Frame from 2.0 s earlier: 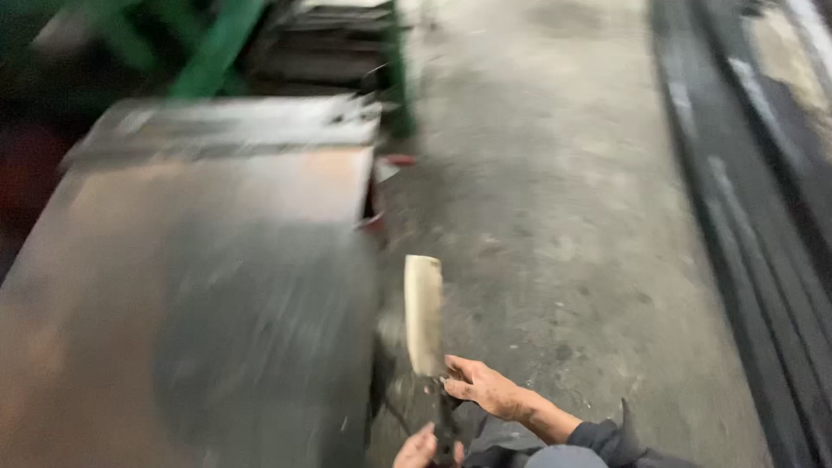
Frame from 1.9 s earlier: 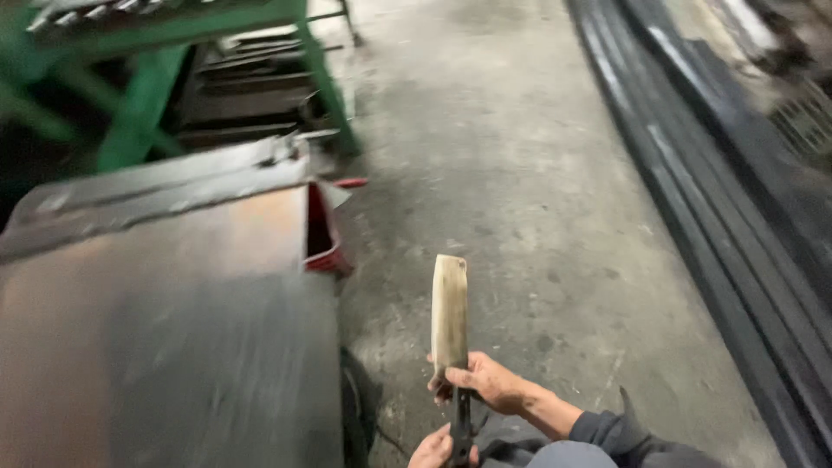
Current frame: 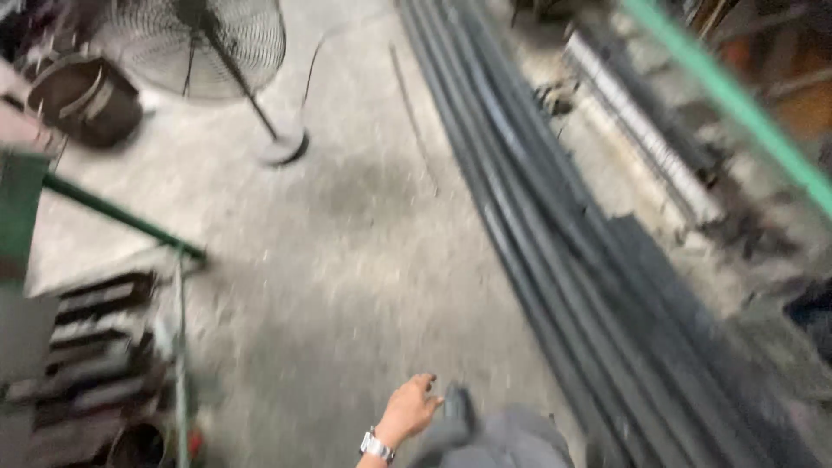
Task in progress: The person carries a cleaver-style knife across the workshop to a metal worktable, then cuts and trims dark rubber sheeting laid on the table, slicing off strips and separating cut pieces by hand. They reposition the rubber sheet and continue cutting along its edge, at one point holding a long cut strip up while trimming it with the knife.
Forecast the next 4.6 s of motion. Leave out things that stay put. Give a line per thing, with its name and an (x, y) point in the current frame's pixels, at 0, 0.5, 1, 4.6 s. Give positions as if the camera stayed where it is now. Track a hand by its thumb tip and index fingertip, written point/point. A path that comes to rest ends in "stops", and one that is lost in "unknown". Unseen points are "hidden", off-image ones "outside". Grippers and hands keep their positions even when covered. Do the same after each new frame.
cleaver knife: hidden hidden (566, 146) (258, 229)
left hand: (440, 400)/(432, 378) (477, 244)/(471, 231) (465, 159)/(461, 150) (344, 226)/(328, 224)

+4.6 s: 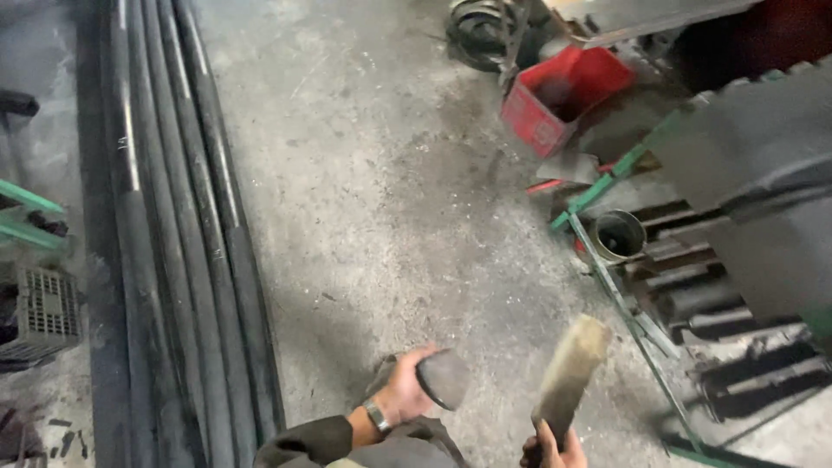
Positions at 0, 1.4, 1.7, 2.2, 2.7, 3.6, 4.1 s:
cleaver knife: (566, 383) outside outside outside outside outside outside
grey sharpening stone: (445, 378) (384, 24) outside outside outside outside outside
left hand: (432, 348)/(456, 357) outside outside outside outside outside outside
right hand: (539, 424)/(541, 418) (429, 3)/(426, 10) outside outside outside outside outside

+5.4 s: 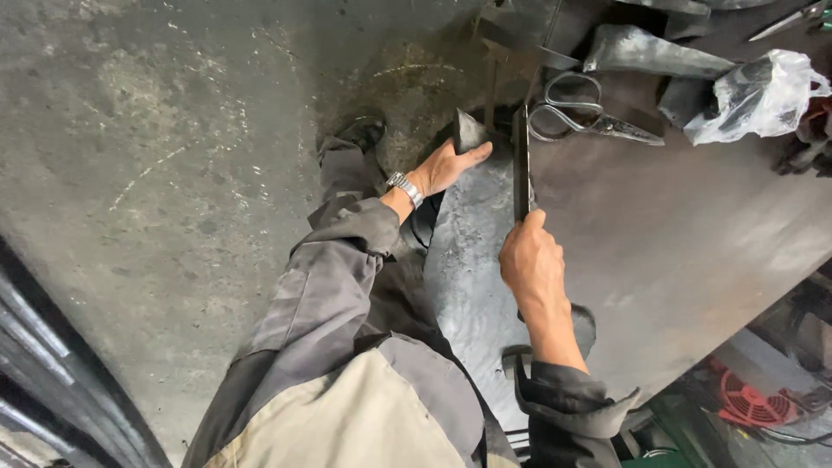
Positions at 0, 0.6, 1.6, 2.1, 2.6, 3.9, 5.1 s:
cleaver knife: (523, 179) (527, 147) (510, 197) (502, 223) (496, 216) (486, 231) (479, 268)
large dark rubber sheet: (487, 279) (491, 283) (513, 324) stops
long dark rubber strip: hidden hidden (471, 180) (469, 196) (466, 196) (456, 238) (450, 247)
left hand: (491, 149)/(490, 153) (477, 132)/(480, 148) (447, 142)/(448, 136) (466, 173)/(470, 180) (454, 174)/(460, 179) (450, 214)/(449, 226) (450, 241)/(451, 247)
right hand: (517, 226)/(529, 231) (522, 194)/(534, 197) (508, 235)/(515, 231) (501, 269)/(508, 266) (496, 263)/(504, 258) (485, 274)/(494, 267) (478, 307)/(484, 305)

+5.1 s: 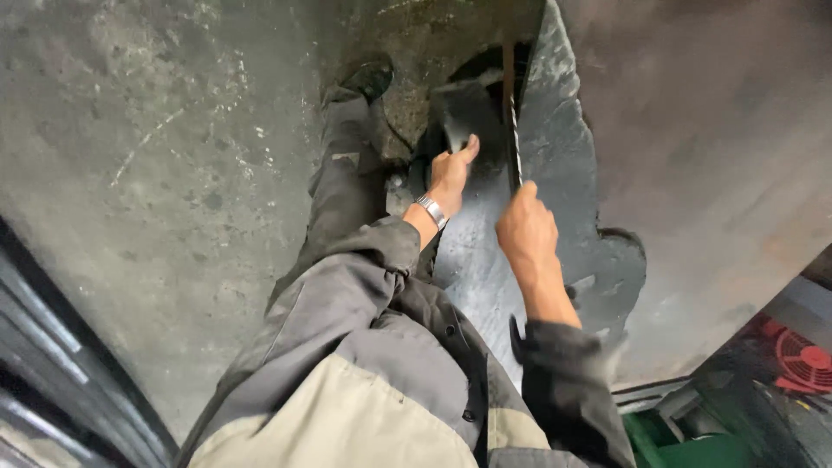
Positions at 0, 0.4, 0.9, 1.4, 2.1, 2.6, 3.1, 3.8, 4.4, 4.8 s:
cleaver knife: (515, 159) (513, 215) (508, 171) (507, 227) (500, 206) (497, 199) (490, 208) (488, 226) (486, 286) (480, 256)
long dark rubber strip: (477, 149) (479, 162) (472, 176) (474, 194) (466, 186) (463, 222) (459, 209) (456, 223) (458, 235) (454, 233)
left hand: (477, 138)/(478, 153) (475, 126)/(475, 146) (475, 181)/(439, 204) (475, 181)/(472, 195) (457, 166)/(456, 185) (470, 208)/(454, 228) (462, 203)/(459, 214) (462, 226)/(450, 246) (458, 224)/(449, 246) (450, 224)/(454, 231)
right hand: (518, 206)/(524, 204) (515, 253)/(525, 253) (508, 211)/(516, 211) (502, 269)/(512, 270) (499, 247)/(506, 245) (496, 246)/(504, 243) (491, 244)/(498, 241) (489, 263)/(497, 262) (484, 319)/(494, 320) (483, 297)/(489, 290)

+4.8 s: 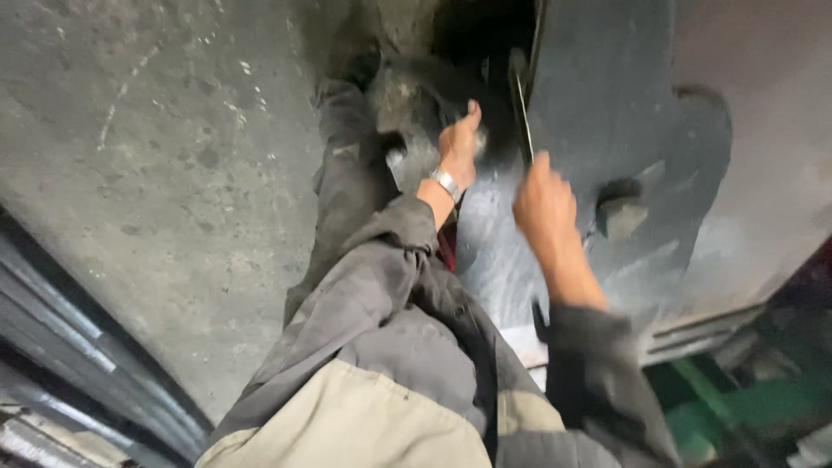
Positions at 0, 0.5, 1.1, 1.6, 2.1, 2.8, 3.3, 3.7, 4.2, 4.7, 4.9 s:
cleaver knife: (524, 127) (516, 138) (525, 207) (524, 227) (513, 181) (509, 189) (508, 210) (510, 222) (502, 221) (509, 248) (502, 245)
long dark rubber strip: (484, 124) (476, 137) (480, 141) (469, 147) (466, 167) (462, 170) (469, 183) (478, 198) (461, 195) (473, 207) (471, 214)
left hand: (478, 107)/(482, 125) (469, 119)/(470, 125) (487, 144)/(477, 156) (475, 145)/(470, 157) (484, 182)/(452, 177) (471, 178)/(462, 188) (463, 188)/(467, 200) (481, 210)/(470, 214) (468, 205)/(470, 216) (471, 223)/(465, 224) (481, 241)/(465, 247)
right hand: (533, 183)/(540, 173) (525, 189)/(531, 185) (529, 250)/(538, 247) (530, 265)/(537, 265) (518, 226)/(525, 220) (517, 226)/(522, 222) (511, 246)/(517, 241) (511, 260)/(519, 259) (507, 257)/(513, 254) (509, 280)/(514, 277) (504, 281)/(509, 277)

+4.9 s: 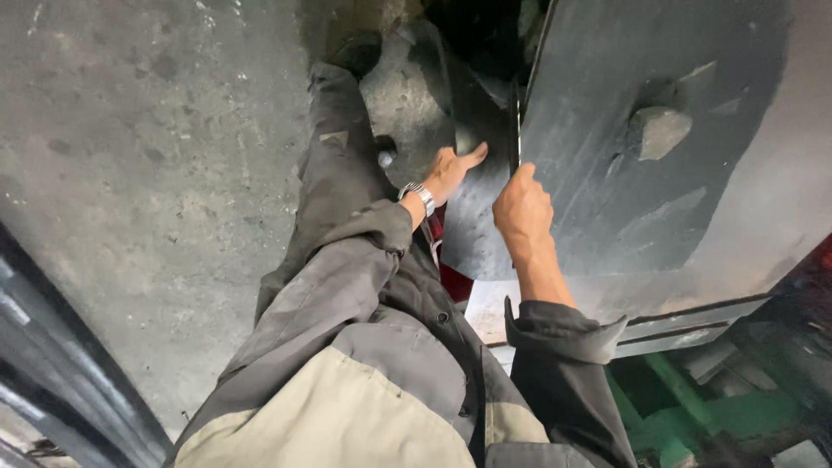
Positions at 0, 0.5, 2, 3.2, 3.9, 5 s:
cleaver knife: (516, 140) (513, 153) (497, 189) (499, 252) (492, 243) (484, 271)
long dark rubber strip: (476, 117) (469, 119) (459, 157) (465, 179) (455, 181) (424, 183)
left hand: (486, 148)/(463, 166) (481, 139)/(473, 162) (467, 172)/(457, 187) (470, 205)/(452, 208) (467, 206)/(452, 211) (433, 205)/(424, 200)
right hand: (513, 190)/(521, 185) (515, 197)/(521, 192) (498, 228)/(505, 221) (499, 288)/(507, 288) (493, 274)/(500, 267) (478, 309)/(483, 306)

